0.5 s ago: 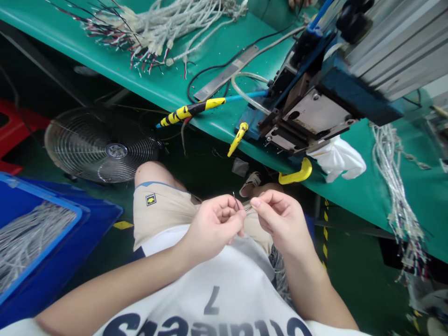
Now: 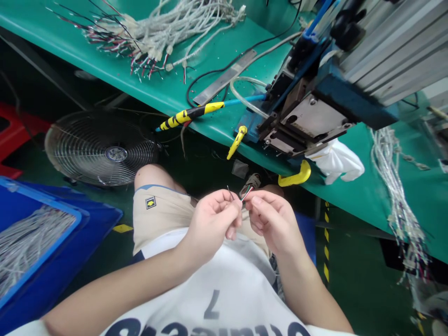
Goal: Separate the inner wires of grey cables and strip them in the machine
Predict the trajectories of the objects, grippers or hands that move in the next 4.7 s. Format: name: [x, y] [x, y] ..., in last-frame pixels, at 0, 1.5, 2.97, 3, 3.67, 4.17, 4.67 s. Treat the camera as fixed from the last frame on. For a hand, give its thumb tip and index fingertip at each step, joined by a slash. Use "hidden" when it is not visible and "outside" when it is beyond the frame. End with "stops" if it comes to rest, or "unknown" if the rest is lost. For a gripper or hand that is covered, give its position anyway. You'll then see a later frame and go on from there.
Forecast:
grey cable with coloured inner wires: [243, 199] [272, 152] [285, 147] stops
left hand: [241, 206]/[240, 208] [279, 149]/[274, 157] [282, 143]/[274, 149] stops
right hand: [252, 197]/[245, 199] [261, 189]/[258, 194] [261, 198]/[262, 198] stops

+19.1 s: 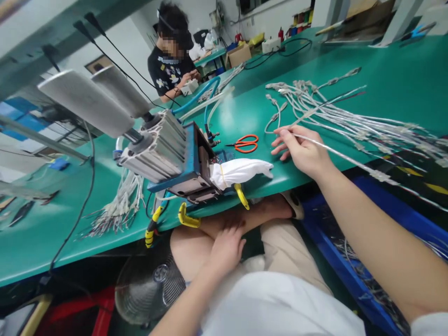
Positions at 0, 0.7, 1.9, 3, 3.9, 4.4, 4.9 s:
grey cable with coloured inner wires: [302, 137] [302, 138] [303, 136] [302, 136] [291, 194] [281, 243] [280, 293]
left hand: [239, 236]/[241, 220] [248, 229]/[237, 215] [243, 220]/[244, 214] [245, 227]/[247, 219] [261, 233]/[266, 220] [222, 255]/[241, 236] [206, 269]/[221, 265]

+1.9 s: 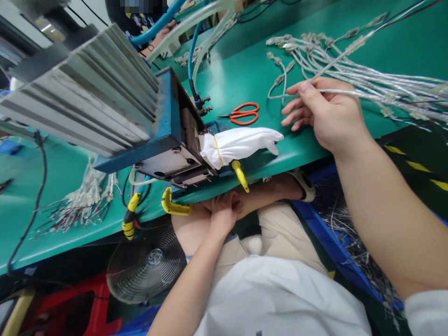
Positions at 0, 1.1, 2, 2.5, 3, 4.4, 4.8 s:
grey cable with coloured inner wires: [328, 91] [327, 91] [317, 168] [308, 237] [303, 300] [270, 275] [272, 279]
left hand: [238, 202]/[239, 195] [240, 209]/[243, 201] [258, 215]/[264, 201] [220, 252]/[242, 224] [199, 270]/[218, 262] [226, 273]/[226, 269] [231, 267]/[235, 271]

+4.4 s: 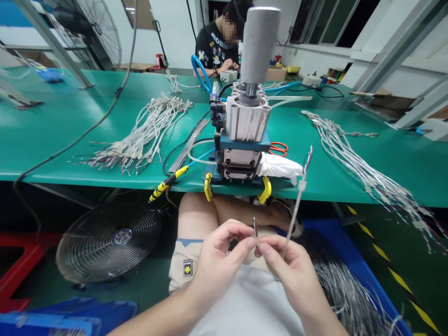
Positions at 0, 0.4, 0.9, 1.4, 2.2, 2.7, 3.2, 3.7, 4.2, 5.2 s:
grey cable with coloured inner wires: [286, 247] [286, 251] [289, 250] [289, 266] [294, 273] [287, 274] [292, 277] [297, 272] [297, 274] [305, 279]
left hand: [254, 238]/[255, 235] [257, 237]/[259, 241] [257, 235]/[251, 241] [258, 253]/[252, 255] [260, 255]/[261, 256] [255, 259]/[254, 263] [251, 267]/[249, 270] [255, 248]/[242, 267] [254, 265]/[263, 253] [265, 266]/[268, 275]
right hand: [260, 244]/[254, 247] [261, 245]/[254, 241] [255, 248]/[255, 246] [258, 266]/[257, 264] [265, 269]/[256, 261] [266, 273]/[253, 267] [270, 270]/[258, 266] [267, 267]/[263, 264] [270, 265]/[261, 258] [275, 270]/[270, 263]

